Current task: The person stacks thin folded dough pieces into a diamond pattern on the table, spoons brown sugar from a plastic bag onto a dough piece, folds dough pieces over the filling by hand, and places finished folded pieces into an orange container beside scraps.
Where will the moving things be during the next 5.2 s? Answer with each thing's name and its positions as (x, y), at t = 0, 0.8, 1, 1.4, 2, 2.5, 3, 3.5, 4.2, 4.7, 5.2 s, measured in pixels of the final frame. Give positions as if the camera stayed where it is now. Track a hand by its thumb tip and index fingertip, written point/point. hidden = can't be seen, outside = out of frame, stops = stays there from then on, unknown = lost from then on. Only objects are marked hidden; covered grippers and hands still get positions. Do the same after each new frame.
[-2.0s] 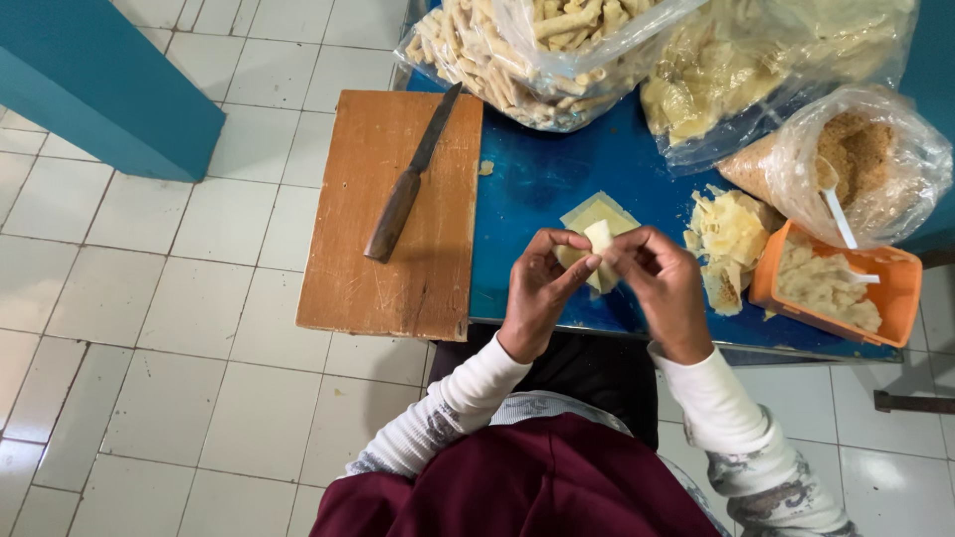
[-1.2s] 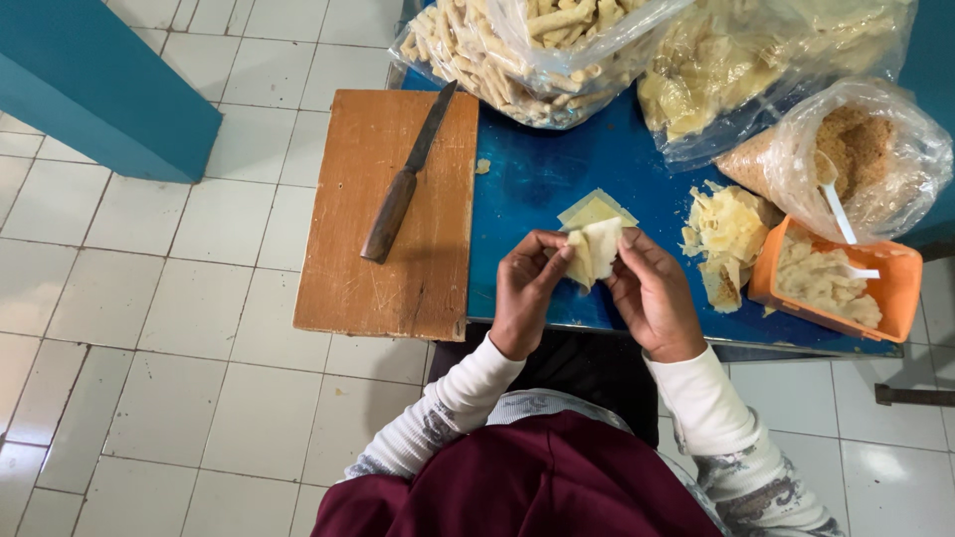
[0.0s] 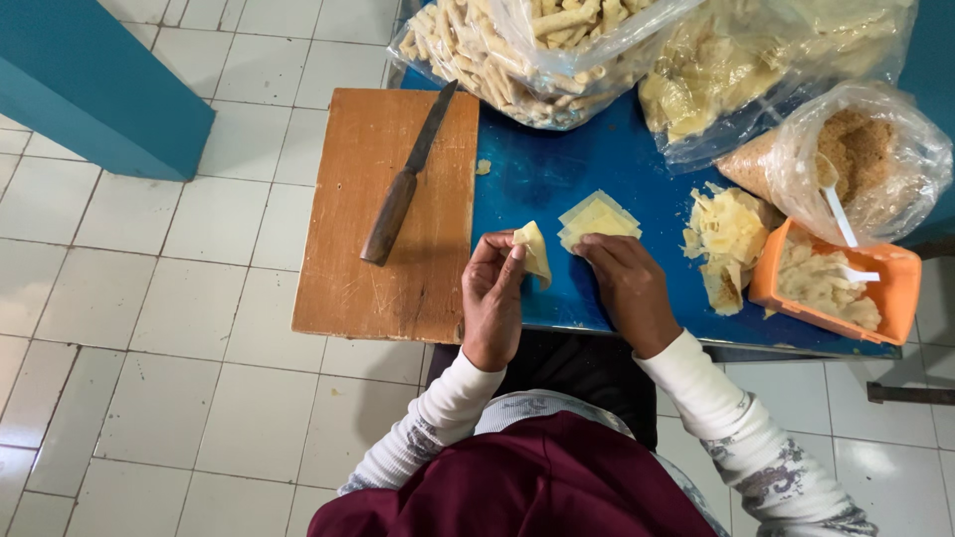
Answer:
thin yellow dough sheet bundle: (533, 252) (568, 249) (570, 261) (571, 264) (535, 259) (561, 256) (571, 271) (577, 277) (575, 281) (553, 269) (549, 259)
thin square dough sheet: hidden hidden hidden hidden hidden hidden hidden hidden hidden (644, 213) (601, 247)
left hand: (516, 247)/(521, 245) (557, 256)/(562, 246) (559, 265)/(572, 243) (573, 267)/(584, 242) (529, 259)/(525, 233) (543, 252)/(550, 236) (577, 267)/(562, 247) (572, 268)/(564, 246) (576, 275)/(565, 261) (533, 258)/(534, 258) (531, 264)/(519, 242)
right hand: (592, 260)/(578, 246) (567, 272)/(582, 247) (587, 258)/(579, 253) (620, 241)/(597, 239) (598, 256)/(589, 245) (567, 279)/(580, 250) (582, 271)/(580, 268) (603, 268)/(588, 260) (594, 278)/(589, 276) (653, 221)/(653, 217) (600, 275)/(598, 268)

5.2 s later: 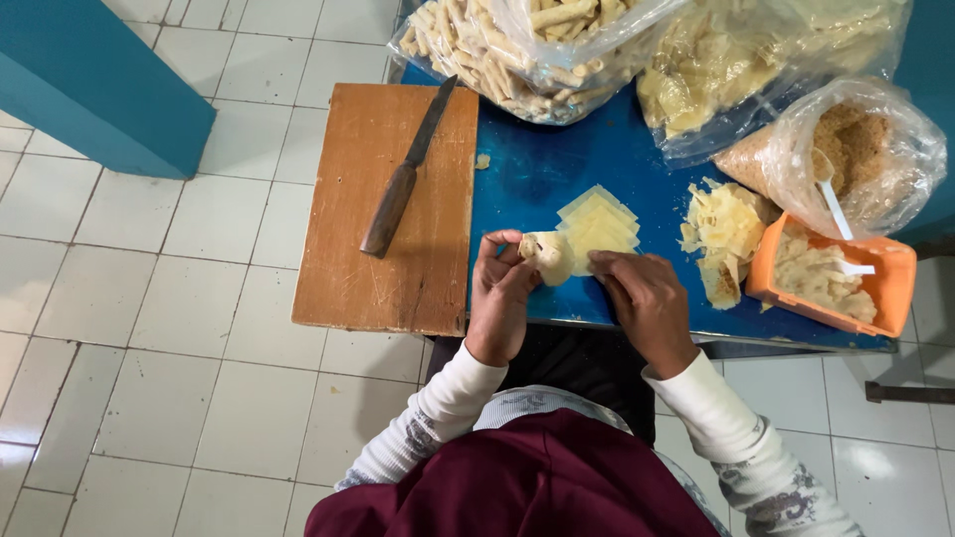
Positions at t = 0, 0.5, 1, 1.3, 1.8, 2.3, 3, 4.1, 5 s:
thin yellow dough sheet bundle: (548, 255) (580, 279) (594, 271) (595, 264) (605, 266) stops
left hand: (529, 260)/(518, 238) (569, 271)/(555, 245) (578, 285)/(570, 242) (571, 294)/(595, 259) (592, 311)/(594, 274) (591, 309)/(592, 278) (587, 308)/(590, 279) (588, 307)/(585, 269) (603, 306)/(589, 279)
right hand: (598, 271)/(596, 264) (598, 267)/(601, 273) (600, 257)/(616, 251) (592, 252)/(615, 236) (789, 276)/(786, 255) (844, 253)/(832, 246) (758, 315)/(801, 280) (641, 274)/(604, 243) (661, 244)/(595, 221)

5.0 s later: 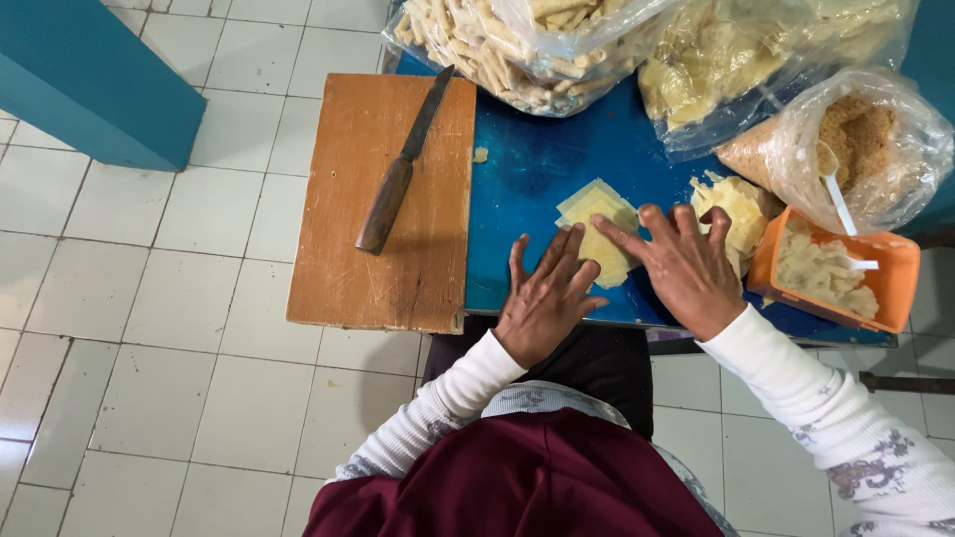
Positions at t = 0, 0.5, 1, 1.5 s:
right hand: (661, 238)/(595, 215) (651, 242)/(600, 211) (665, 223)/(593, 205) (659, 195)/(594, 174)

